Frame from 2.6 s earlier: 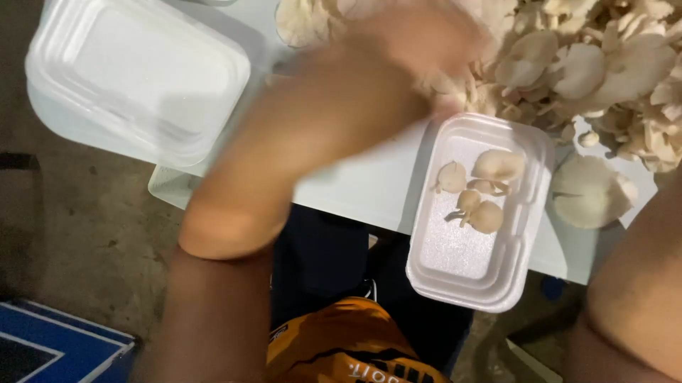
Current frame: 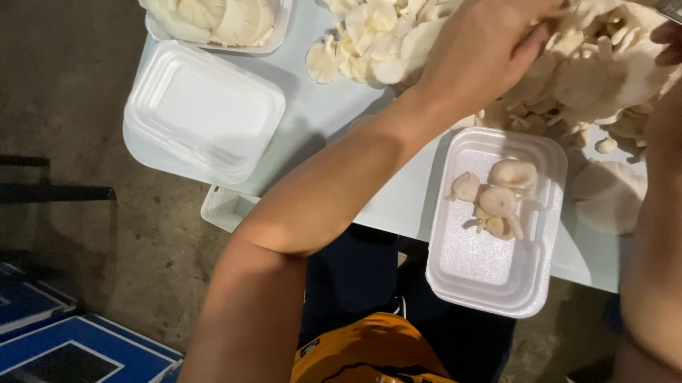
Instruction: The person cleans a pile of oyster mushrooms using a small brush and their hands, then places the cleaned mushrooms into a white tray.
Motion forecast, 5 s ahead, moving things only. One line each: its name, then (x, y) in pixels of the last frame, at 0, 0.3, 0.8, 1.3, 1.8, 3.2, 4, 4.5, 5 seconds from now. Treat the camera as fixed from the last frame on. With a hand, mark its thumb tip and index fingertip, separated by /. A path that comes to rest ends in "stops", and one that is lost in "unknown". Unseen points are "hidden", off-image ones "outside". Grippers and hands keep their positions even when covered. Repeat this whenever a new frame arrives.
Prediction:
small brush with yellow handle: hidden hidden (633, 30) (588, 56) (595, 47) (671, 22) (674, 21) (661, 24) (621, 38)
ragged oyster mushroom: (565, 13) (563, 13) (559, 15) (554, 17) hidden (484, 272) (468, 248) stops
left hand: (529, 24)/(571, 3) (545, 14)/(533, 25) outside/(529, 35) (548, 1)/(510, 53) (547, 8)/(560, 37) (491, 259)/(502, 268) outside/(493, 13) (440, 87)/(460, 106) outside

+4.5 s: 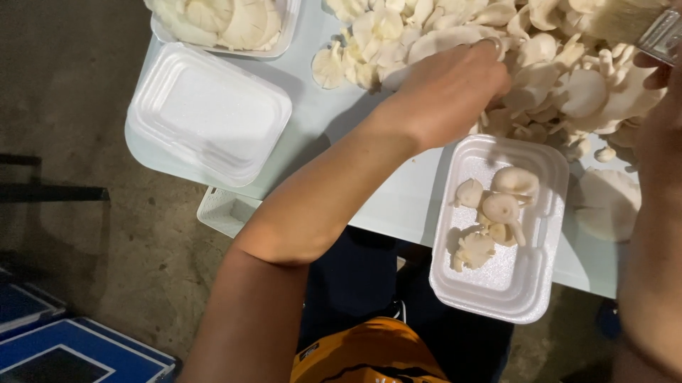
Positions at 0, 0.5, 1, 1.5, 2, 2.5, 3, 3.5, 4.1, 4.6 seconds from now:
small brush with yellow handle: (659, 35) (622, 48) (575, 64) (561, 73) (546, 83) (548, 86) (579, 63) (590, 69) (621, 41) outside
small oyster mushroom: hidden (536, 45) (530, 41) (522, 38) (538, 32) (534, 30) (556, 20) (531, 36) (509, 51) (468, 197)
left hand: (446, 91)/(466, 110) (551, 5)/outside (547, 2)/(552, 24) outside/(503, 48) outside/(543, 18) outside/(506, 35) (547, 0)/(531, 40) (539, 2)/(533, 24) (536, 8)/(527, 24) (509, 139)/(529, 158)

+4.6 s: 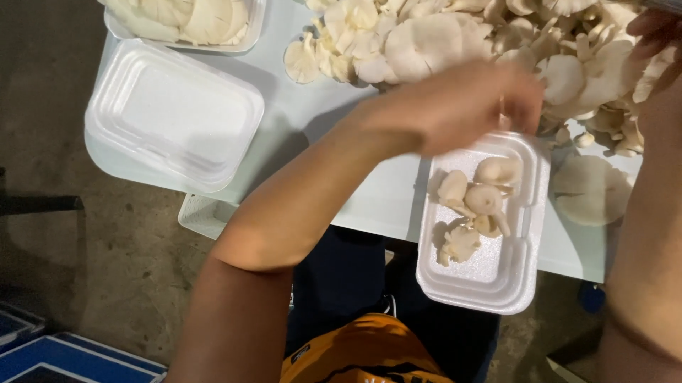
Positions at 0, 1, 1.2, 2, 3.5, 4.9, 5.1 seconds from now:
small brush with yellow handle: (655, 5) (572, 32) (588, 25) (590, 19) hidden (666, 22) (659, 17)
oyster mushroom cluster: hidden (501, 39) (494, 20) (501, 10) (492, 184) stops
oval-capped oyster mushroom: hidden hidden hidden hidden hidden (560, 152) (542, 185)
left hand: (490, 129)/(511, 147) outside/(499, 0) outside/(461, 3) outside (481, 90)/(544, 57) (542, 152)/(573, 148) (544, 224)/(547, 246)
right hand: outside/(648, 29) (611, 20)/(586, 3) (620, 9)/(597, 3) (607, 28)/outside unknown

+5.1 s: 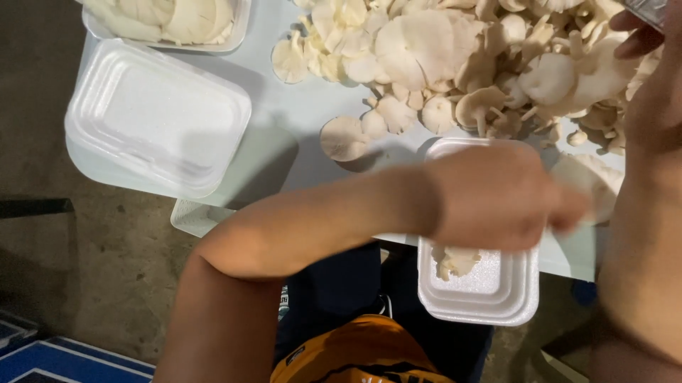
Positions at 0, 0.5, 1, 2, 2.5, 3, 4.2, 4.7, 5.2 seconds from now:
small brush with yellow handle: (650, 11) (631, 7) (584, 18) (604, 11) (602, 10) (596, 5) (597, 5) (605, 0) (585, 22)
white foam tray: (478, 234) (478, 234) (478, 234) (478, 234) (482, 253) (453, 202) (477, 221) stops
oval-capped oyster mushroom: (533, 187) (496, 259) stops
left hand: (536, 223)/(539, 245) (477, 109)/(509, 100) (421, 106)/(451, 116) (436, 128)/(446, 153) (454, 135)/(464, 156) (463, 114)/(459, 135) (476, 97)/(491, 110) (455, 80)/(458, 106) (511, 17)/(529, 10)
right hand: outside/(635, 22) outside/(616, 13) (599, 28)/(572, 42) (589, 28)/outside (590, 32)/outside (594, 20)/outside (600, 22)/outside (613, 15)/outside (644, 27)/(585, 64)

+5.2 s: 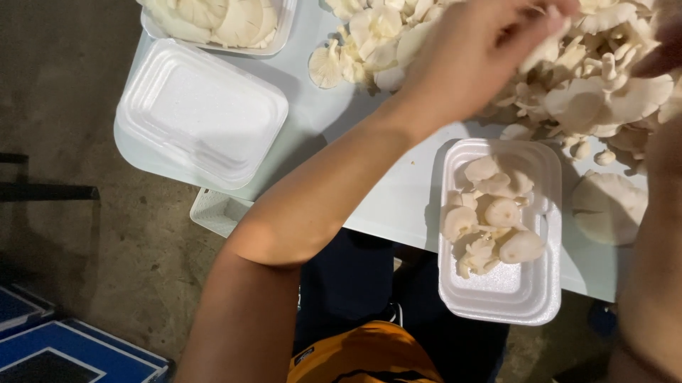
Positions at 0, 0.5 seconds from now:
small brush with yellow handle: (622, 40) (604, 57)
left hand: (549, 32)/(567, 26) outside
right hand: outside/(618, 82) (660, 46)/(621, 25)

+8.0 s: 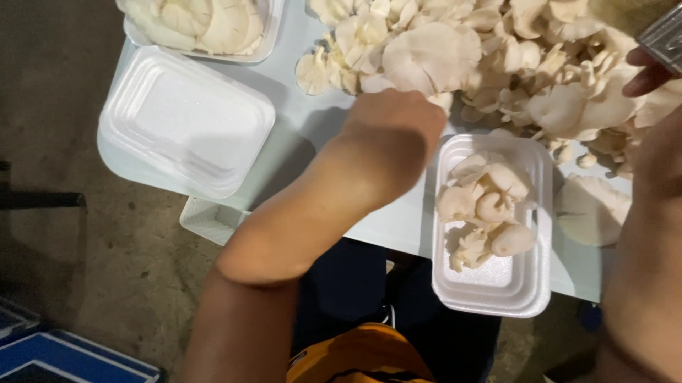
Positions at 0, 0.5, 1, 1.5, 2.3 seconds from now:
small brush with yellow handle: hidden hidden hidden (585, 59) (605, 65)
left hand: (388, 149)/(406, 168) (389, 122)/(404, 147) outside (570, 32)/(556, 40) outside

